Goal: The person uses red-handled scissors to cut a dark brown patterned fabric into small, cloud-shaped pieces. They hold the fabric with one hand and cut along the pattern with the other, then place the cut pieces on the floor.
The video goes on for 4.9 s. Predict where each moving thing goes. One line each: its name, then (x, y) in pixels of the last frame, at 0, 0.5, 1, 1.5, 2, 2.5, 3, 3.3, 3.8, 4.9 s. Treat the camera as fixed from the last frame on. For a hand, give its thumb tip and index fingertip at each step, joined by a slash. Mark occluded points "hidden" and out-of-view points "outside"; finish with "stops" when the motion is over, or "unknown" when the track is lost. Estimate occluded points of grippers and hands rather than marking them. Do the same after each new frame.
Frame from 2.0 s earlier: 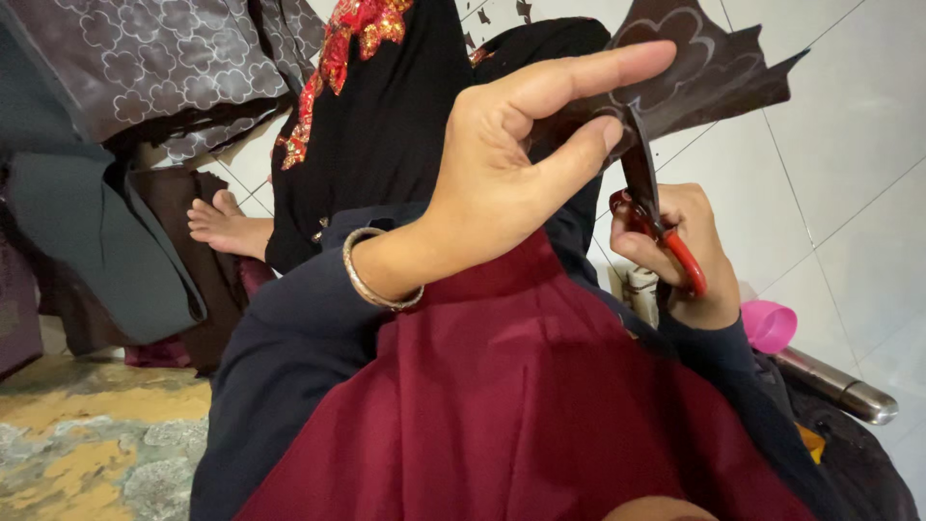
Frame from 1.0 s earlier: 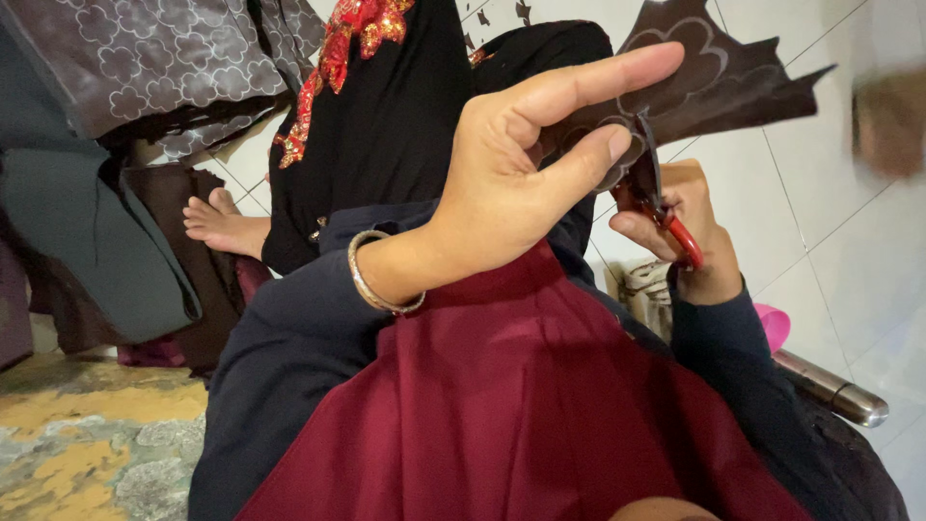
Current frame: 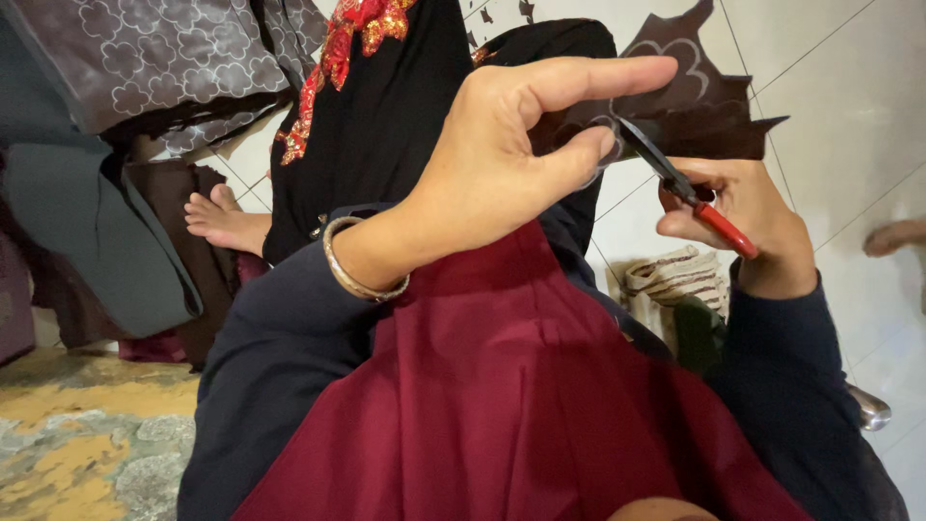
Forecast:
red-handled scissors: (686, 192) (683, 194) (678, 194) (671, 191) (671, 195) (654, 188) (650, 190) (648, 189) (724, 129) (717, 142)
dark brown patterned fabric piece: (668, 98) (658, 100) (650, 103) (650, 105) (642, 113) (636, 118) (632, 113) (623, 98) (599, 109) (570, 81)
left hand: (599, 138)/(649, 77) (599, 133)/(654, 71) (588, 132)/(644, 68) (592, 138)/(652, 67) (580, 140)/(645, 77) (575, 137)/(649, 84) (563, 131)/(648, 77) (560, 132)/(638, 63) (557, 153)/(641, 101) (561, 91)/(594, 42)
right hand: (650, 226)/(675, 212) (668, 244)/(693, 224) (659, 247)/(688, 224) (664, 243)/(681, 227) (658, 247)/(684, 234) (641, 235)/(664, 227) (634, 231)/(664, 226) (631, 233)/(660, 222) (641, 170)/(683, 136) (644, 154)/(670, 116)

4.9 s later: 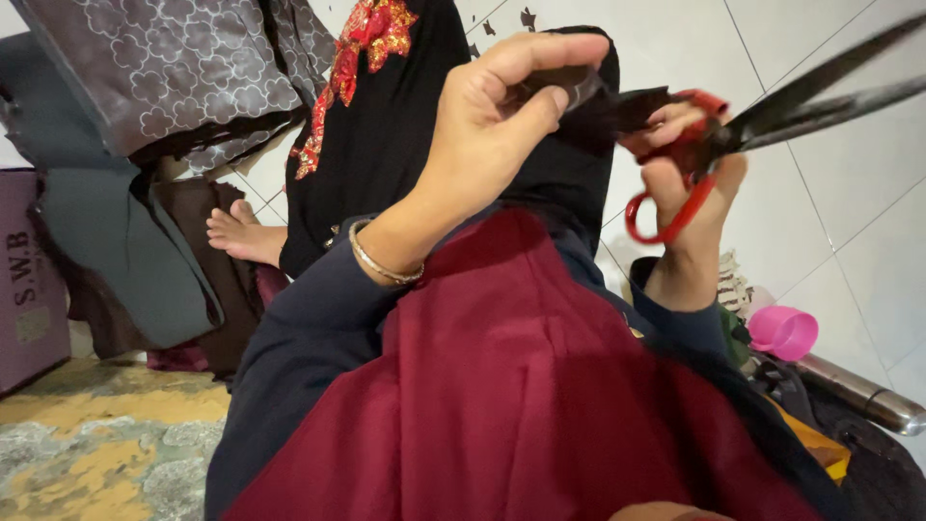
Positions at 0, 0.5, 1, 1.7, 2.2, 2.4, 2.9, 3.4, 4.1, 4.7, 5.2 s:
red-handled scissors: (719, 140) (598, 198) (606, 207) (611, 213) (606, 212) (605, 210) (611, 217) (606, 207) (603, 204) (600, 199) (712, 172)
dark brown patterned fabric piece: (567, 87) (535, 61) (539, 71) (531, 76) (530, 77) (531, 78) (533, 84) (540, 85) (541, 89) (543, 86) (542, 100)
left hand: (559, 97)/(589, 49) (548, 74)/(558, 24) (547, 82)/(557, 35) (543, 90)/(548, 44) (543, 92)/(549, 42) (544, 94)/(551, 44) (549, 96)/(552, 45) (552, 100)/(559, 51) (557, 108)/(558, 59) (556, 107)/(557, 58) (557, 115)/(578, 65)
right hand: (646, 155)/(671, 117) (583, 238)/(581, 231) (599, 235)/(598, 257) (605, 244)/(598, 253) (616, 249)/(592, 255) (610, 246)/(585, 243) (623, 241)/(595, 254) (597, 237)/(590, 242) (593, 241)/(598, 242) (581, 234)/(591, 240) (681, 215)/(651, 166)

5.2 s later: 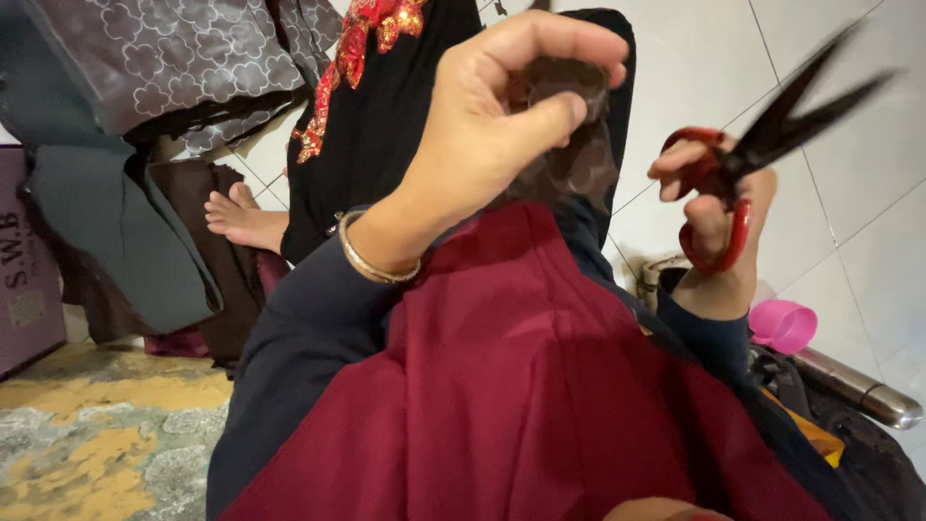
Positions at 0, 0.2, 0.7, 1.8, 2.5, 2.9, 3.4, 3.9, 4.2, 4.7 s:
red-handled scissors: (734, 166) (742, 131) (777, 84) (642, 176) (646, 179) (643, 177) (650, 185) (643, 181) stops
dark brown patterned fabric piece: (564, 87) (604, 123) (689, 56) (631, 25) (639, 30) (635, 29) (649, 39) (643, 37) (642, 39) (643, 45)
left hand: (579, 103)/(605, 51) (588, 138)/(666, 55) (629, 114)/(613, 96) (585, 67)/(593, 22) (588, 72)/(600, 28) (589, 77)/(600, 28) (591, 83)/(613, 31) (584, 73)/(612, 20) (587, 80)/(616, 23) (587, 90)/(620, 28)
right hand: (701, 211)/(668, 158) (683, 172)/(659, 133) (693, 78)/(675, 70) (602, 212)/(627, 192) (609, 219)/(646, 206) (621, 228)/(639, 206) (647, 228)/(632, 212) (615, 212)/(636, 211) (607, 210)/(637, 206) (618, 219)/(644, 210)

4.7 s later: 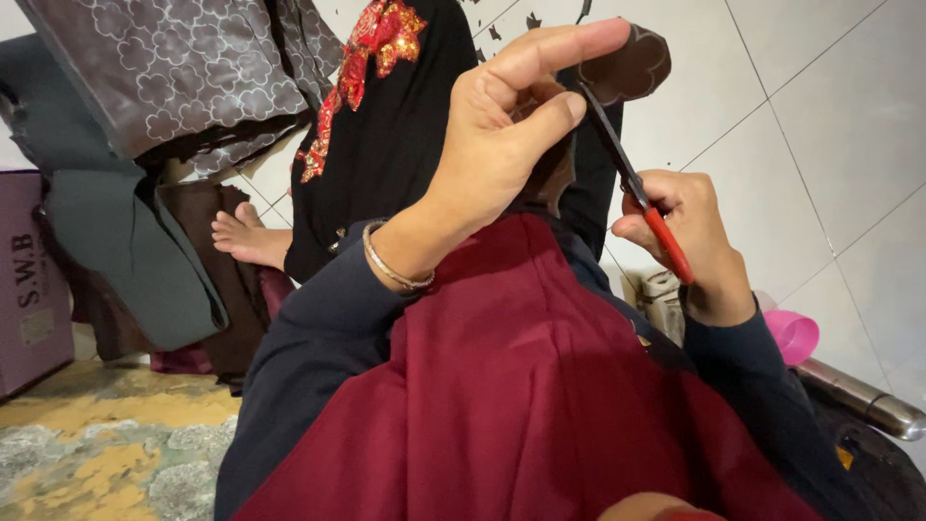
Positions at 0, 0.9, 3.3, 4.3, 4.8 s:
red-handled scissors: (637, 190) (651, 172) hidden (648, 140) (650, 140)
dark brown patterned fabric piece: (627, 64) outside hidden hidden hidden
cloud-shaped brown fabric piece: hidden hidden hidden (578, 159) (545, 133)
left hand: (575, 106)/(604, 49) (558, 41)/outside (468, 95)/(451, 30) (580, 169)/(572, 148) (559, 132)/(572, 107)
right hand: (612, 229)/(639, 221) (633, 212)/(649, 206) unknown

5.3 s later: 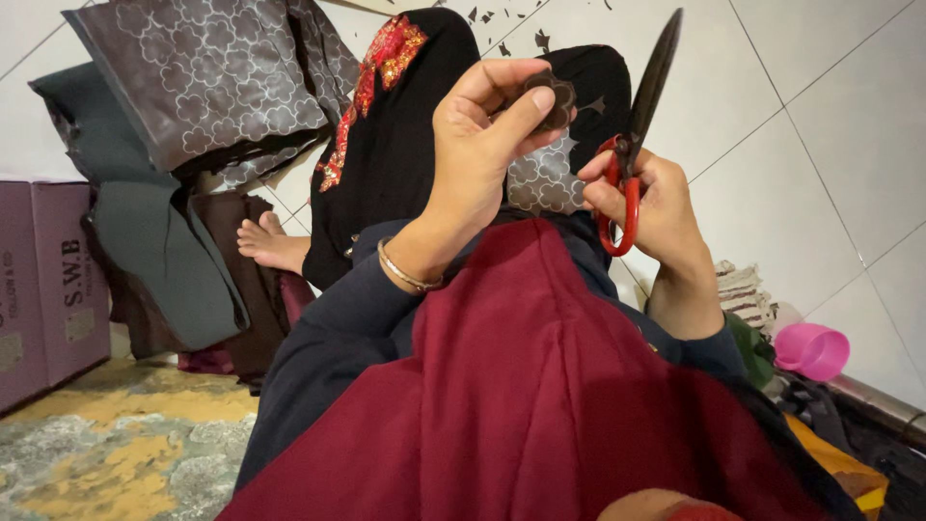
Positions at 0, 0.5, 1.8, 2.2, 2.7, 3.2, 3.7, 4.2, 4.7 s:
red-handled scissors: (627, 156) (609, 165) (608, 187) (611, 188) (639, 181) (624, 186) (627, 192) stops
cloud-shaped brown fabric piece: (548, 101) (546, 114) (551, 141) (549, 143) (550, 130) (521, 97) stops
left hand: (543, 94)/(544, 70) (550, 106)/(551, 67) (567, 129)/(534, 43) (564, 134)/(528, 38) (565, 124)/(546, 91) (546, 107)/(538, 71) (550, 110)/(540, 66) stops
right hand: (589, 187)/(591, 176) (600, 217)/(585, 186) (629, 240)/(596, 221) (634, 241)/(609, 228) (650, 230)/(609, 209) (611, 239)/(614, 217) (612, 239)/(621, 222) (617, 242)/(626, 228) (619, 245)/(636, 233)

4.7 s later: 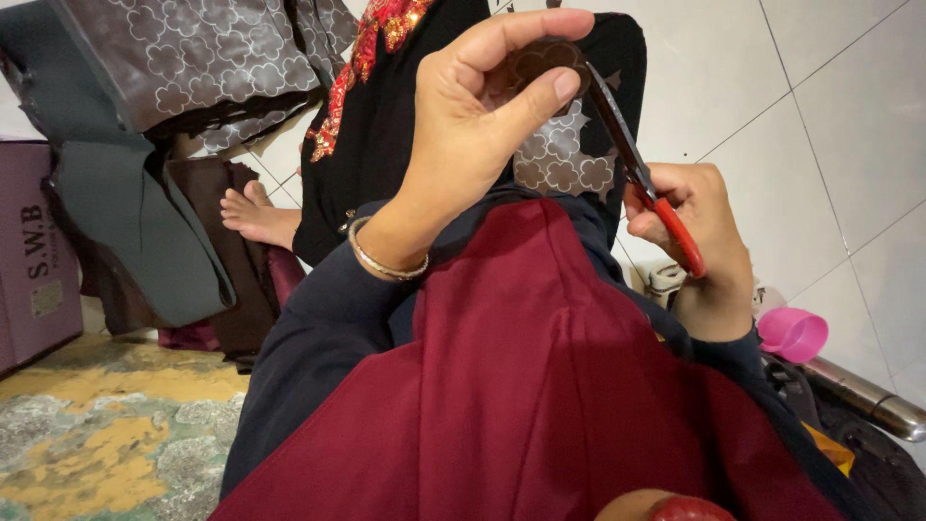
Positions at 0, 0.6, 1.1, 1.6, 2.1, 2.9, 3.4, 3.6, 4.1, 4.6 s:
red-handled scissors: (639, 179) (641, 184) (639, 182) (645, 180) (687, 165) (651, 193) (652, 194) (653, 196) (660, 202) (666, 192)
cloud-shaped brown fabric piece: (550, 69) (551, 70) (552, 65) (562, 70) (552, 56) (570, 73) (573, 76) (574, 78) (581, 83) (577, 72)
left hand: (568, 81)/(572, 34) (569, 85)/(571, 31) (572, 86)/(572, 24) (572, 79)/(563, 45) (569, 69)/(581, 40) (585, 89)/(579, 85) (587, 96)/(584, 86) (588, 97)/(584, 90) (598, 99)/(599, 86) (594, 90)/(591, 85)
right hand: (630, 231)/(643, 217) (638, 233)/(645, 226) (630, 229)/(640, 224) (656, 251)/(623, 210) (664, 225)/(668, 165) (632, 255)/(645, 214) (640, 256)/(639, 216) (642, 254)/(639, 214) (643, 253)/(661, 228) (678, 261)/(647, 207)

